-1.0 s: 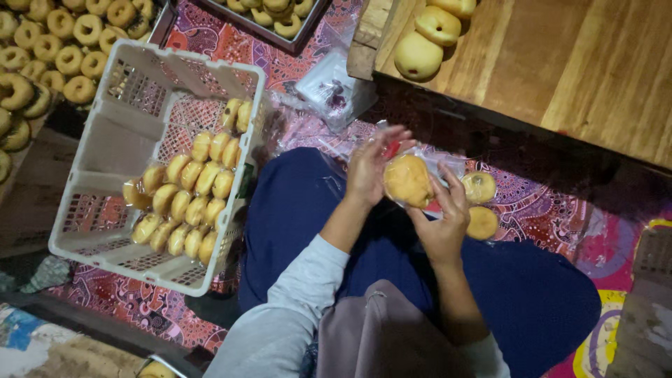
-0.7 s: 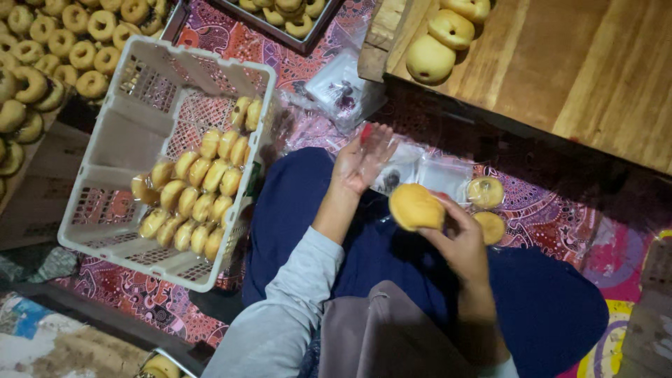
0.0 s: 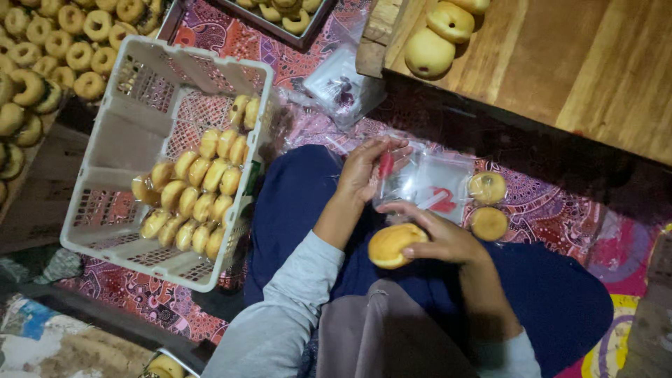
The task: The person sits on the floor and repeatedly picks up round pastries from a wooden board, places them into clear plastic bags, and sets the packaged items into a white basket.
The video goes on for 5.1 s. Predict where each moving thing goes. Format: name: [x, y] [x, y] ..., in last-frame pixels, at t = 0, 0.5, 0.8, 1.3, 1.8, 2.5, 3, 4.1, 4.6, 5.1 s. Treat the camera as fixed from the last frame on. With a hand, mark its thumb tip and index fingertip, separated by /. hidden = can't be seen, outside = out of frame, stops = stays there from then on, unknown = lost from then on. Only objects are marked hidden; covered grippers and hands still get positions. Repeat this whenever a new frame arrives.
round golden pastry: [397, 246] [432, 201] [418, 177] [378, 170] [284, 236] [257, 234] [316, 237] [541, 185] [604, 211] [519, 242]
clear plastic bag with red logo: [397, 173] [395, 168] [411, 168] [376, 165] [284, 235] [263, 228] [318, 231] [541, 185] [602, 210] [518, 242]
wrapped round pastry: [487, 188] [487, 188] [487, 188] [487, 188] [487, 188] [487, 188] [487, 188] hidden [608, 207] [508, 230]
left hand: [385, 142]/[395, 143] [381, 139]/[391, 144] [379, 143]/[387, 135] [424, 206]/[416, 186] [307, 212]/[310, 210] [288, 220]/[292, 213] [307, 215]/[317, 215] [487, 193]/[488, 189] [495, 206]/[480, 188] [497, 217]/[497, 207]
right hand: [405, 253]/[386, 209] [425, 224]/[431, 180] [404, 198]/[429, 168] [409, 182]/[416, 155] [338, 223]/[338, 213] [351, 220]/[348, 200] [348, 214]/[338, 211] [523, 192]/[523, 189] [609, 220]/[588, 207] [535, 241]/[517, 226]

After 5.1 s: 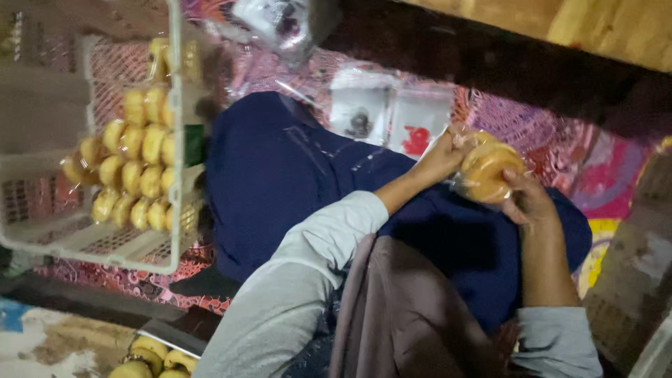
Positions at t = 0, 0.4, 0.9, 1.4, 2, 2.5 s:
round golden pastry: [491, 175] [342, 172] outside [14, 73] outside outside
clear plastic bag with red logo: [490, 176] [342, 172] outside [14, 73] outside outside
wrapped round pastry: [483, 158] [351, 118] [142, 54] [131, 54] [121, 64] [83, 75]
wrapped round pastry: [476, 144] [357, 101] [165, 33] [141, 44] [119, 59] [99, 73]
left hand: [472, 144]/[473, 131] [369, 118]/[367, 104] outside/[3, 79] [170, 97]/[175, 95] outside [92, 137]/[102, 137]
right hand: [511, 168]/[494, 151] [423, 130]/[404, 119] [153, 54]/[151, 29] [164, 58]/[130, 51] [108, 52]/[111, 49] [62, 66]/[68, 71]

